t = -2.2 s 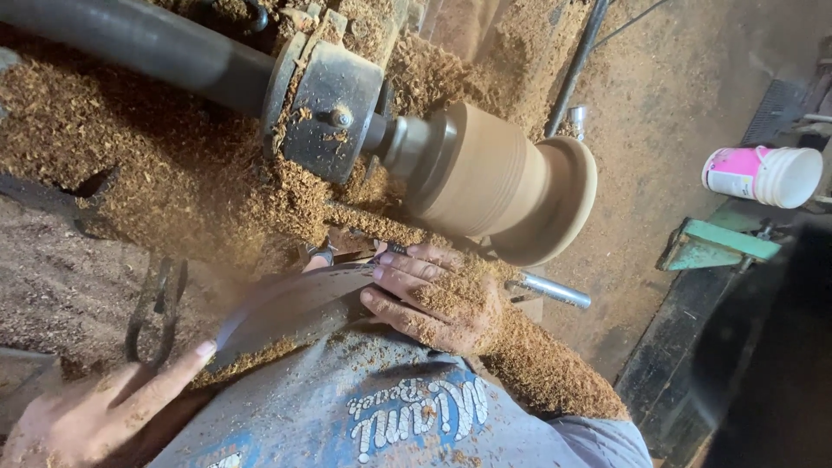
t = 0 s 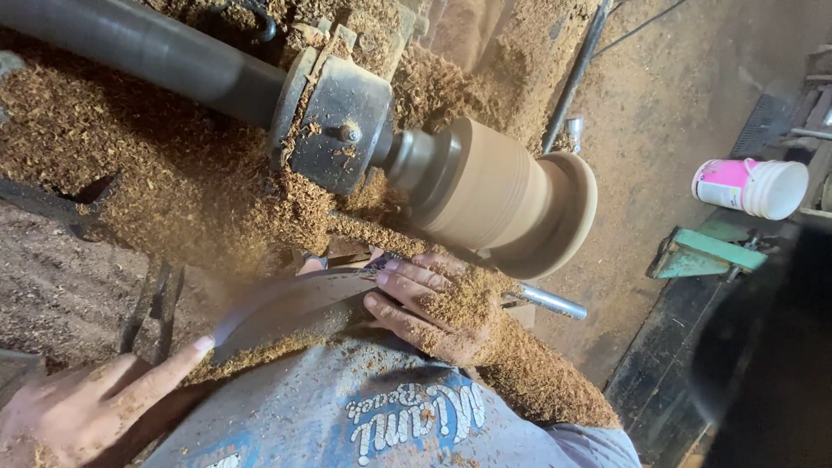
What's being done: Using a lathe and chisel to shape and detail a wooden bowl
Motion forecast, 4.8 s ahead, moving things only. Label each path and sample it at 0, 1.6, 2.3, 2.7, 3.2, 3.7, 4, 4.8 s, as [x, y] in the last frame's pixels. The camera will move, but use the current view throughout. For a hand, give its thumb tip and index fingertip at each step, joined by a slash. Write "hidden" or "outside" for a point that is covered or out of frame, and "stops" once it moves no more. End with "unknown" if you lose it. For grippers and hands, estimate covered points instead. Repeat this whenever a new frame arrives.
long dark woodturning chisel: [318, 324] [318, 326] [312, 317] [313, 316] [311, 309] [305, 311] [304, 308] [301, 305]
left hand: outside/[193, 352] [157, 386]/[192, 364] [166, 394]/[165, 323] [165, 389]/[152, 331] [157, 395]/[159, 321] [112, 388]/[167, 353] [121, 390]/[151, 323] [120, 375]/[153, 317]
right hand: [404, 300]/[386, 289] [379, 306]/[371, 290] [371, 310]/[371, 288] [368, 309]/[365, 293] [376, 302]/[365, 293] [376, 304]/[361, 293] [368, 298]/[361, 290] [365, 298]/[358, 288]

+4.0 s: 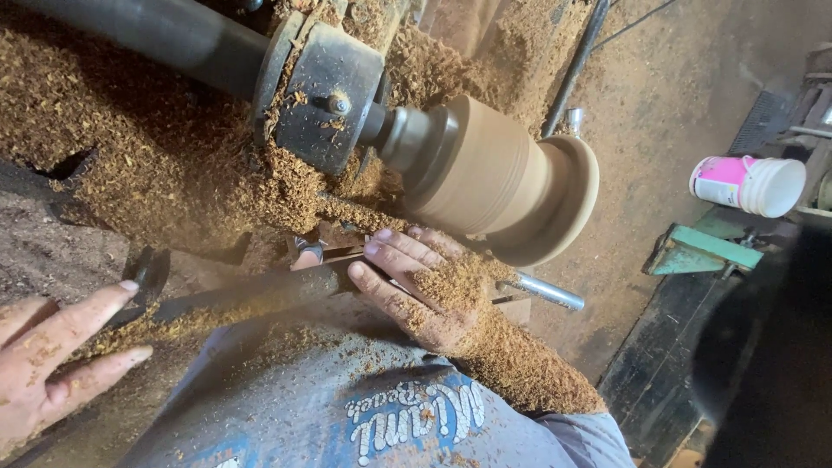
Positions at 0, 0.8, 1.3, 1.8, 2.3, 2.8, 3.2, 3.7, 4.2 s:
left hand: [105, 371]/[137, 301] [105, 355]/[139, 296] [79, 353]/[159, 335] [72, 341]/[166, 335] [90, 342]/[160, 330] [56, 309]/[159, 325] [77, 330]/[163, 322] [92, 330]/[166, 324] [57, 336]/[145, 332]

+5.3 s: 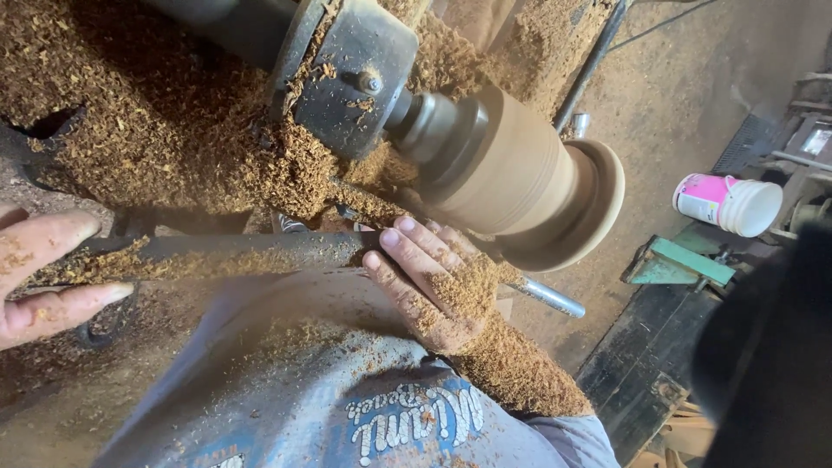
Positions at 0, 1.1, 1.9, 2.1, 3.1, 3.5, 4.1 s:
left hand: outside outside/[57, 177] outside/[77, 198] outside/[80, 203] [34, 272]/[92, 266] [40, 288]/[94, 280] [52, 301]/[103, 292]

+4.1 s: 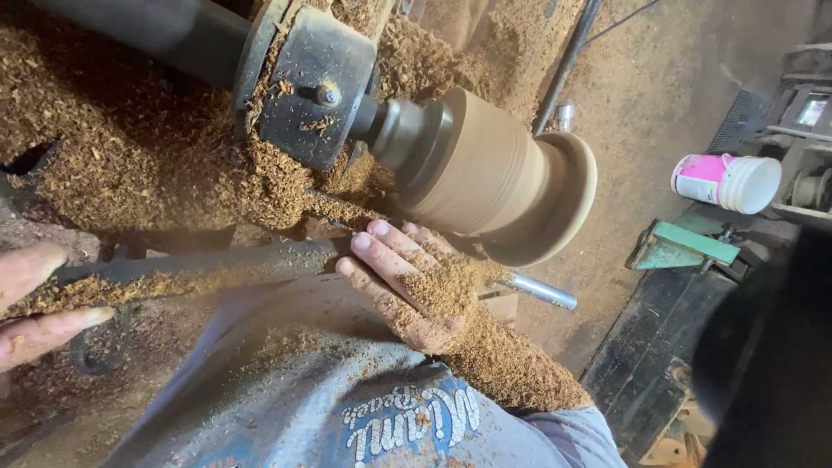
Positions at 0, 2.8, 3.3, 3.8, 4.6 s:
long dark woodturning chisel: [263, 264] [261, 255] [260, 255] [273, 273] [277, 305]
right hand: [374, 283]/[344, 263] [366, 291]/[337, 267] [365, 289]/[337, 265] [346, 290]/[334, 278] [353, 336]/[366, 337]

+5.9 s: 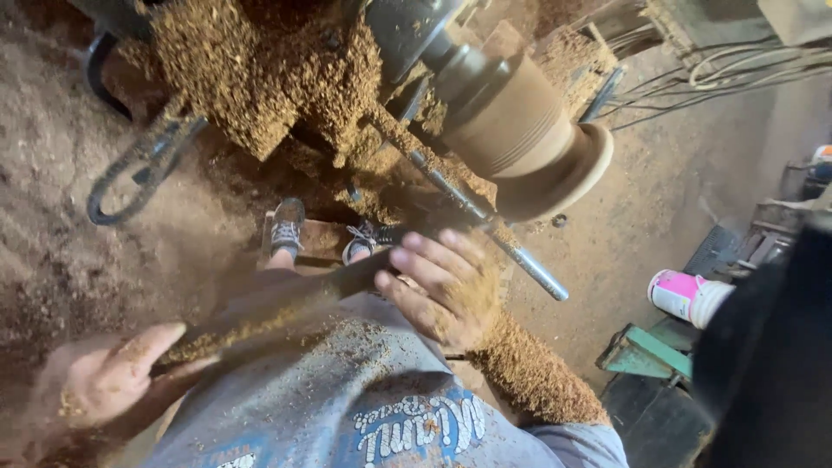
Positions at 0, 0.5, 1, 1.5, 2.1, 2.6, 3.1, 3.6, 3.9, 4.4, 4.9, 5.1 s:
long dark woodturning chisel: [331, 286] [479, 362] [559, 380] [410, 352] [395, 344] [398, 343] [413, 352] [458, 359] [484, 359] [514, 359] [537, 357] [538, 370]
left hand: [162, 380]/[171, 334] [295, 339]/[269, 345] [434, 423]/outside [462, 329]/[444, 310] [457, 310]/[434, 291] [438, 321]/[431, 294] [466, 318]/[444, 298] [512, 315]/[480, 310] [527, 315]/[494, 314] [547, 332]/[542, 326] [565, 340]/[558, 334] [570, 362]/[563, 356]
right hand: [393, 292]/[383, 281] [364, 377]/[367, 328] [502, 444]/[509, 403] [393, 392]/[403, 355] [372, 387]/[386, 349] [371, 388]/[386, 355] [393, 399]/[409, 363] [451, 413]/[451, 374] [489, 411]/[481, 372] [525, 400]/[513, 364] [553, 398]/[540, 360] [548, 409]/[539, 368]

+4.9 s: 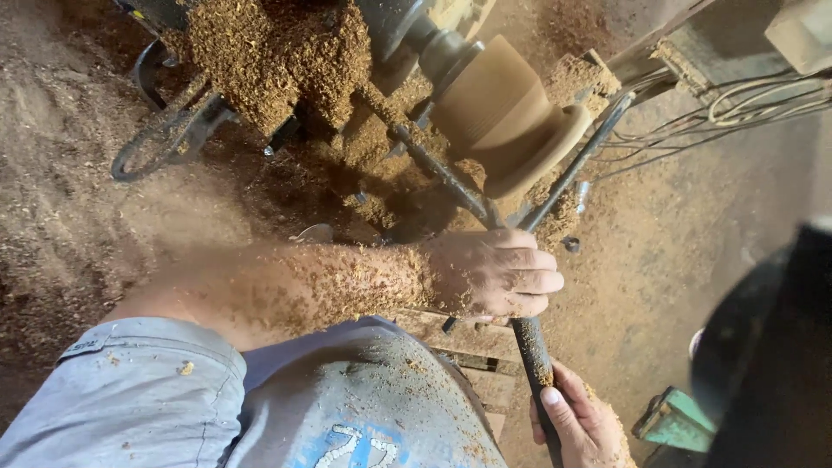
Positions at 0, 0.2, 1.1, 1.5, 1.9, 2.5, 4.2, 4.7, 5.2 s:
long dark woodturning chisel: [528, 335] [529, 351] [430, 205] [280, 206] [282, 167] [295, 130] [259, 207] [310, 220] [317, 210]
left hand: [548, 297]/[543, 294] [554, 324]/[547, 318] [294, 286]/[350, 231] [141, 249]/[164, 204] [158, 219]/[176, 169] [171, 184]/[192, 122] [119, 236]/[160, 211] [157, 296]/[199, 259] [186, 286]/[221, 227]
right hand: [549, 392]/[538, 355] [544, 406]/[537, 365] [324, 230]/[342, 219] [241, 226]/[241, 215] [328, 142]/[306, 121] [352, 124]/[341, 97] [294, 166]/[274, 140] [340, 196]/[339, 154] [359, 184]/[357, 165]

